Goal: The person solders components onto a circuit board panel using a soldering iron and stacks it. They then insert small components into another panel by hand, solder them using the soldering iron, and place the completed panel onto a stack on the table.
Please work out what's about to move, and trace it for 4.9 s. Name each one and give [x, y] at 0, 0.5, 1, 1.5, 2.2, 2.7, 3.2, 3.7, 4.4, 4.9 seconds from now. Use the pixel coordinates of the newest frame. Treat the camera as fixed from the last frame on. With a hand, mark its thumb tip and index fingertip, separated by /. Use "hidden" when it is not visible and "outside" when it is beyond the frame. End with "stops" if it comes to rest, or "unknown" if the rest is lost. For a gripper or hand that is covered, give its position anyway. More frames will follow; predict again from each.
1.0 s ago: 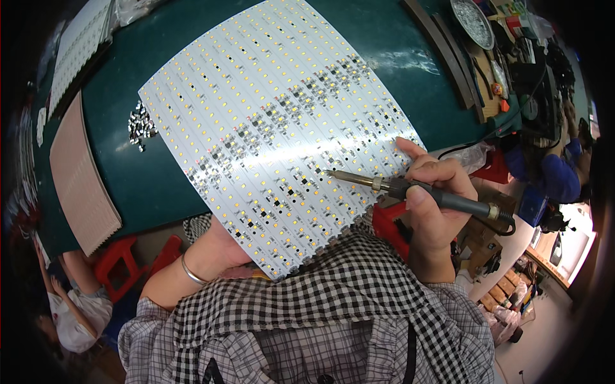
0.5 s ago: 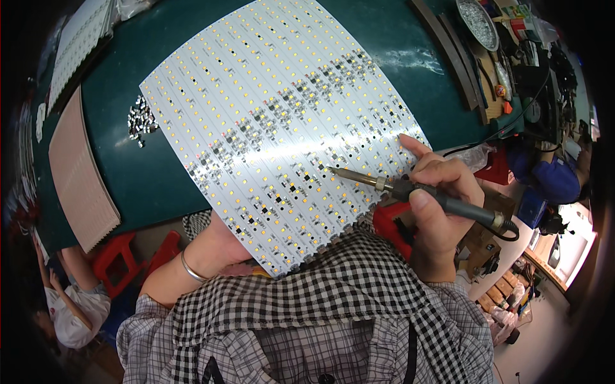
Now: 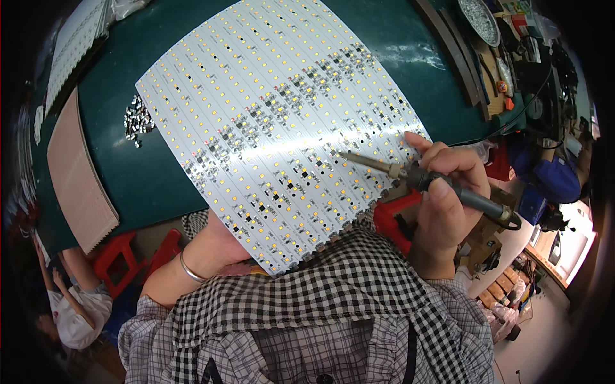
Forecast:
LED circuit board panel: [282, 117] [282, 116] [283, 117] [286, 116] [245, 8] [315, 206] [326, 220] [329, 228] outside outside
soldering iron: [430, 182] [429, 188] [437, 181] [471, 139] [476, 74] [459, 70] [458, 81] [461, 80] [496, 101] [521, 69]
right hand: [436, 188]/[438, 167] [425, 187]/[433, 174] [446, 182]/[451, 164] [450, 102]/[445, 81] [424, 66]/[450, 38] [416, 123]/[426, 89] [421, 140]/[427, 102] [434, 140]/[436, 101] [505, 78]/[505, 67] [434, 54]/[516, 32]

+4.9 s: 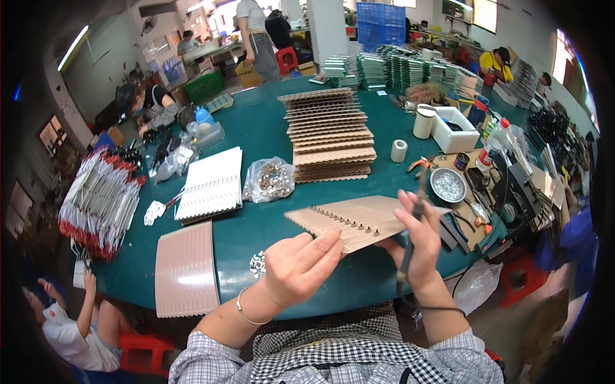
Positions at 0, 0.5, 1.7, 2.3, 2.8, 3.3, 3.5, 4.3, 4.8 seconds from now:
LED circuit board panel: [363, 218] [349, 239] [354, 280] [358, 283] [364, 283] [383, 280] [384, 288] [341, 71] [311, 81]
soldering iron: [414, 223] [431, 228] [424, 234] [423, 234] [423, 236] [473, 263] [474, 277] [423, 73] [364, 68]
left hand: [336, 252]/[333, 245] [284, 261]/[260, 233] [291, 286]/[287, 280] [275, 300]/[270, 279] [267, 298]/[265, 280] [301, 302]/[305, 293] [319, 313]/[327, 307] [202, 294]/[205, 289] [259, 296]/[258, 290]
right hand: [383, 236]/[402, 214] [415, 234]/[421, 232] [414, 263]/[416, 247] [407, 262]/[408, 249] [404, 267]/[406, 252] [467, 256]/[459, 252] [464, 279]/[461, 268] [399, 69]/[409, 56] [343, 71]/[351, 65]

